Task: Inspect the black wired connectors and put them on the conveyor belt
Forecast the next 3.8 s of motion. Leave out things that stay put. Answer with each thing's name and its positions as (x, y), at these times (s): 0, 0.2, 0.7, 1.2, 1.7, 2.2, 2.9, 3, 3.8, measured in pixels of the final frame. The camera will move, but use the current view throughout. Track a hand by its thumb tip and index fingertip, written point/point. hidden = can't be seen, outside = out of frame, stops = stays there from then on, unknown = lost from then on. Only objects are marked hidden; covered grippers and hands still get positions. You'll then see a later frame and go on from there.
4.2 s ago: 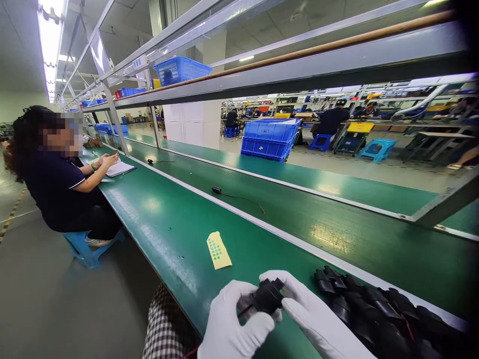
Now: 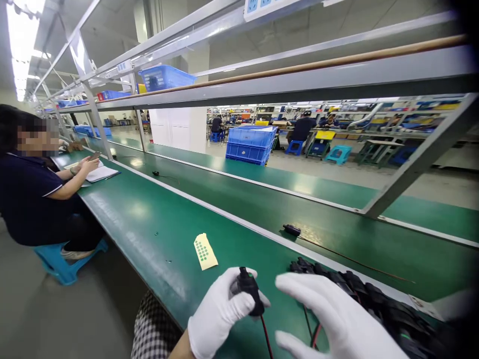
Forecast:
black wired connector: (250, 293) (259, 307) (264, 322) (259, 289) (262, 286) (261, 301) (264, 293) (260, 291) (258, 295)
left hand: (255, 293)/(256, 276) (267, 317)/(270, 290) (274, 334)/(282, 318) (242, 274)/(266, 324) (256, 282)/(275, 307) (271, 317)/(270, 289) (269, 314)/(252, 287) (264, 303)/(259, 303) (254, 292)/(253, 335)
right hand: (278, 323)/(269, 282) (268, 314)/(260, 281) (270, 342)/(272, 326) (265, 302)/(259, 291) (268, 303)/(259, 278) (270, 327)/(265, 275) (274, 299)/(258, 281) (275, 303)/(255, 282) (263, 309)/(240, 283)

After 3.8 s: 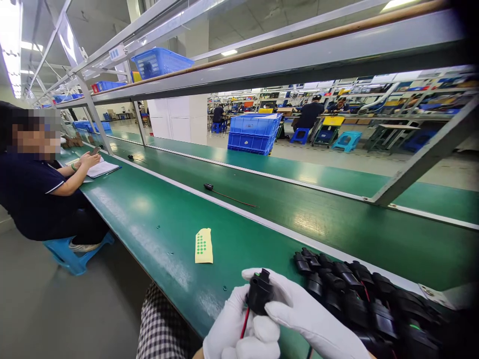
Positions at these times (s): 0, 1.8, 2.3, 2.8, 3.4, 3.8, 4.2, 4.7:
black wired connector: (259, 292) (428, 238) stops
black wired connector: hidden hidden outside (434, 345) (281, 302) (289, 317) stops
right hand: (265, 304)/(241, 276) outside outside outside (302, 312)/(307, 284) (309, 327)/(301, 308) (310, 330)/(305, 313) (307, 330)/(302, 317)

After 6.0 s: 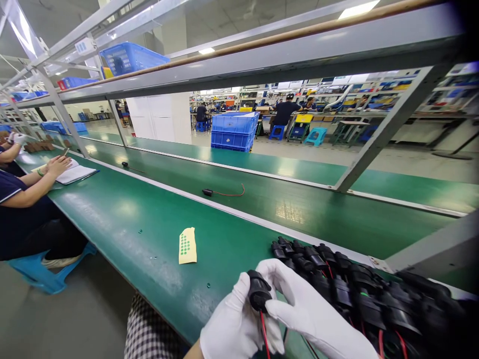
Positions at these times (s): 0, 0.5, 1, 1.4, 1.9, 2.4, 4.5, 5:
black wired connector: (259, 291) (255, 284) (254, 285) (257, 289) (251, 272) (262, 278) (333, 212) (333, 212)
black wired connector: hidden hidden hidden hidden hidden hidden (450, 286) outside
left hand: (243, 270)/(272, 297) (241, 269)/(272, 296) (269, 302)/(263, 284) (262, 300)/(263, 275) (236, 268)/(258, 290) (245, 273)/(274, 311) unknown
right hand: (258, 302)/(260, 290) (261, 288)/(258, 280) (264, 311)/(263, 267) (262, 306)/(253, 269) (271, 266)/(264, 283) (266, 275)/(250, 279) (463, 313)/(426, 276) outside/(471, 245)

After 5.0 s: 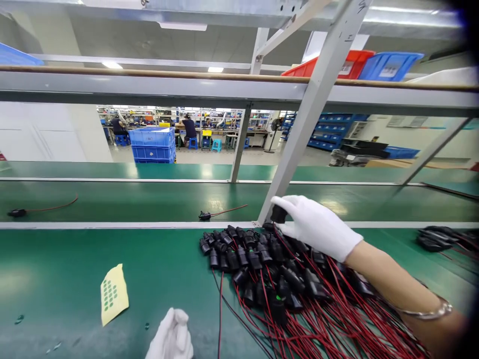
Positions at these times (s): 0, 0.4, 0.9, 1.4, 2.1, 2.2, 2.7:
black wired connector: (278, 212) (207, 269) (190, 292) (189, 295) (193, 329) (193, 326) (178, 296)
left hand: (175, 307)/(186, 319) (169, 297)/(187, 296) (173, 289)/(195, 298) (182, 310)/(191, 302) (188, 337)/(197, 307) (190, 340)/(194, 306) (160, 309)/(188, 323)
right hand: (280, 224)/(271, 204) (210, 285)/(190, 260) (197, 311)/(173, 278) (196, 312)/(171, 273) (197, 358)/(172, 322) (193, 354)/(179, 323) (176, 301)/(180, 298)

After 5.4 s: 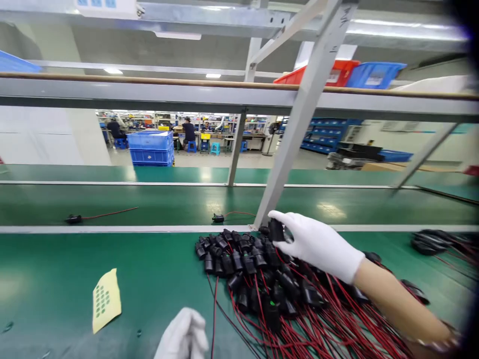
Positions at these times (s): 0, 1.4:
black wired connector: (276, 229) (194, 296)
left hand: (192, 306)/(202, 320) (181, 280)/(209, 296)
right hand: (280, 239)/(269, 216) (201, 309)/(197, 295)

